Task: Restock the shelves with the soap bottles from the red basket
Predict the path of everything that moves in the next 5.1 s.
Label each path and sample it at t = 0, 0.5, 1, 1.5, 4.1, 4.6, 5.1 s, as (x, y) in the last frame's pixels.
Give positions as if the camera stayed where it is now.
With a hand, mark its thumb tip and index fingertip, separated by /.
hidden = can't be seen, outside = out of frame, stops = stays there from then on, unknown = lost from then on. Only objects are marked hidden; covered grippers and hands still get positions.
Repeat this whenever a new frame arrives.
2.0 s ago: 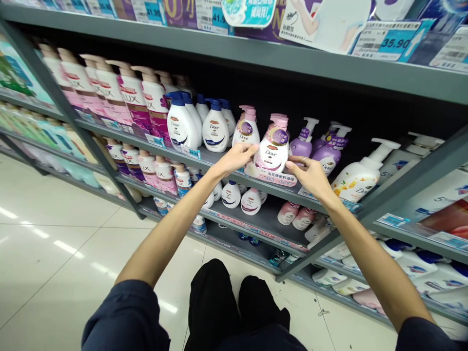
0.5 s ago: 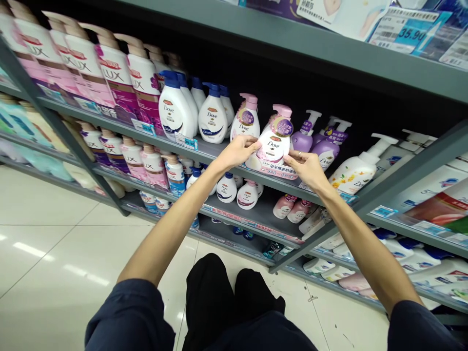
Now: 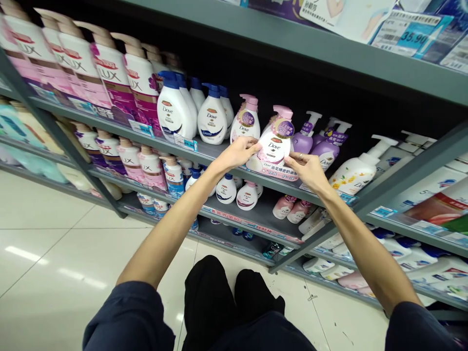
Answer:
left hand: (263, 146)/(264, 148) (268, 147)/(264, 149) (264, 148)/(262, 147) (264, 149)/(260, 150) (269, 146)/(265, 150) (240, 139)/(241, 141) (231, 155)/(233, 158)
right hand: (282, 157)/(282, 153) (285, 155)/(282, 150) (293, 144)/(286, 150) (276, 157)/(282, 152) unknown

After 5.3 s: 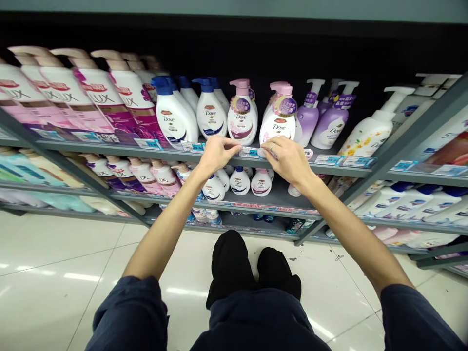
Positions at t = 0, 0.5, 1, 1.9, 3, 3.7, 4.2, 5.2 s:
left hand: (242, 147)/(243, 149) (241, 148)/(242, 148) (261, 148)/(262, 151) (246, 144)/(246, 146) (240, 148)/(240, 148) (240, 148)/(239, 145) (241, 148)/(240, 145) (235, 145)/(235, 148)
right hand: (265, 151)/(258, 149) (299, 146)/(292, 140) (311, 150)/(305, 152) (296, 151)/(292, 145) (253, 147)/(255, 153) (255, 151)/(256, 149) (252, 148)/(257, 152) (249, 145)/(253, 151)

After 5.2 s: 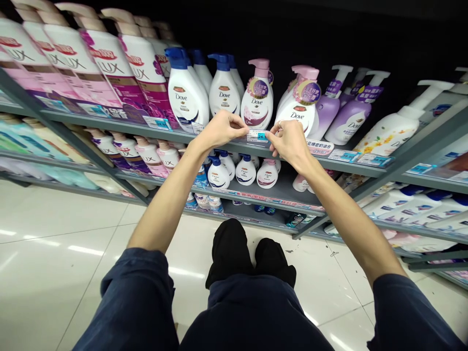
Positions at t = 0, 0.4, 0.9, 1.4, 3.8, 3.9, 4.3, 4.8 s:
white Safeguard aloe bottle with blue pump: hidden hidden hidden hidden hidden hidden outside (280, 200)
left hand: (249, 132)/(247, 135) (249, 133)/(248, 135) (251, 134)/(249, 135) (251, 135)/(249, 135) (302, 257)/(294, 254) (300, 258)/(293, 255) (366, 286)/(353, 276) (292, 241)/(260, 205)
right hand: (263, 133)/(266, 139) (265, 136)/(270, 142) (269, 141)/(271, 141) (268, 140)/(274, 142) unknown

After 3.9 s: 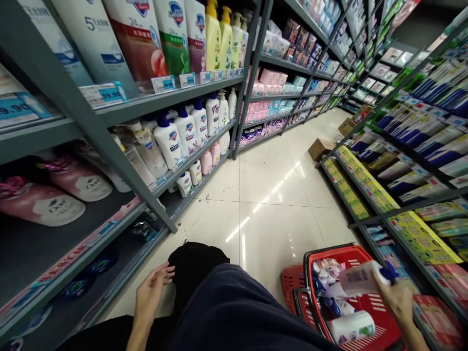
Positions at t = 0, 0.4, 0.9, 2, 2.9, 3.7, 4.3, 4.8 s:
white Safeguard aloe bottle with blue pump: (362, 279) (272, 191) hidden outside (156, 343) (203, 244) (171, 229) (186, 180)
left hand: (168, 266)/(169, 264) (189, 250)/(191, 238) unknown
right hand: (371, 268)/(385, 283) (290, 169)/(289, 162) unknown

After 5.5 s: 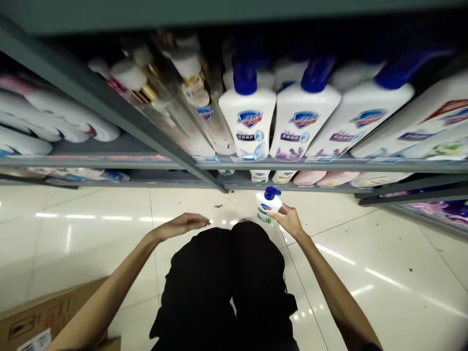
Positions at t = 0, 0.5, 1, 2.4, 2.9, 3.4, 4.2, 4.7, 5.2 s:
white Safeguard aloe bottle with blue pump: (268, 206) (241, 209) (231, 221) (233, 173) (234, 171) (237, 171) (236, 173) stops
left hand: (210, 226)/(213, 224) (239, 223)/(239, 209) (229, 236)/(230, 221) (233, 180)/(229, 168) unknown
right hand: (267, 214)/(270, 207) (242, 222)/(243, 209) (232, 233)/(231, 214) (230, 180)/(234, 168) (229, 179)/(227, 167) (229, 179)/(233, 163) (227, 188)/(234, 168) (230, 182)/(236, 164) (246, 216)/(245, 211)

